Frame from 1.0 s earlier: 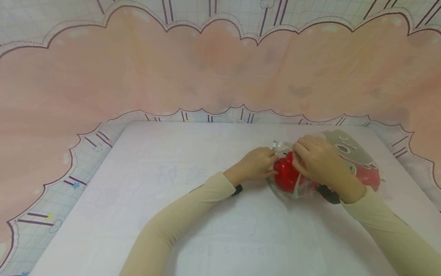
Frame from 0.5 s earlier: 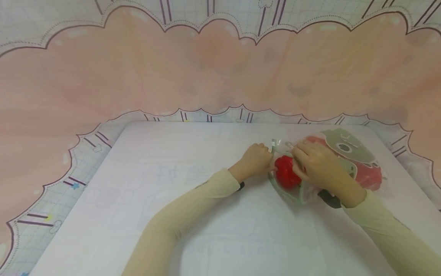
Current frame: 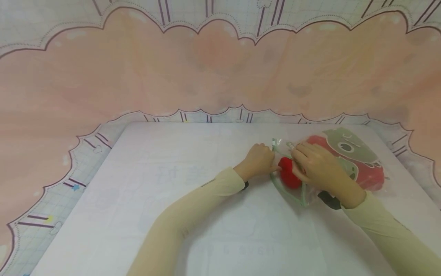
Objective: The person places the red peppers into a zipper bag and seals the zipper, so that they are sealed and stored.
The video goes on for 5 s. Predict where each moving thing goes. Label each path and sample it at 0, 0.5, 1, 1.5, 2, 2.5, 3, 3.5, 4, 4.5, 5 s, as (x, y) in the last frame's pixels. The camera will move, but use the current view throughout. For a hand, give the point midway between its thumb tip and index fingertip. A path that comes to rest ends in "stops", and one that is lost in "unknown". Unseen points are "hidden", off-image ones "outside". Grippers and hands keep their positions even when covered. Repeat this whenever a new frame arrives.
clear zipper bag with green cartoon print: (328, 166) (327, 166) (326, 167) (325, 168) (324, 168) (324, 168) (326, 166) (322, 166) (313, 165) stops
left hand: (268, 166) (264, 158) (258, 142) (263, 141) (260, 142) (261, 141) (262, 139) (259, 139) (252, 146) (250, 147) (259, 148)
right hand: (290, 161) (287, 162) (283, 167) (274, 177) (275, 181) (279, 166) (279, 145) (273, 167) (271, 172) (264, 161) (265, 156)

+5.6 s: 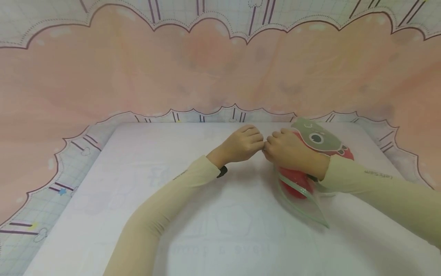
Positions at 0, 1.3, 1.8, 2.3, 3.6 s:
clear zipper bag with green cartoon print: (309, 163) (309, 161) (305, 155) (301, 152) (298, 147)
red bell pepper: (294, 182) (299, 176) (290, 163) (281, 151) (272, 145)
left hand: (256, 143) (253, 143) (243, 137) (238, 132) (244, 122)
right hand: (265, 150) (273, 156) (271, 160) (272, 170) (268, 171)

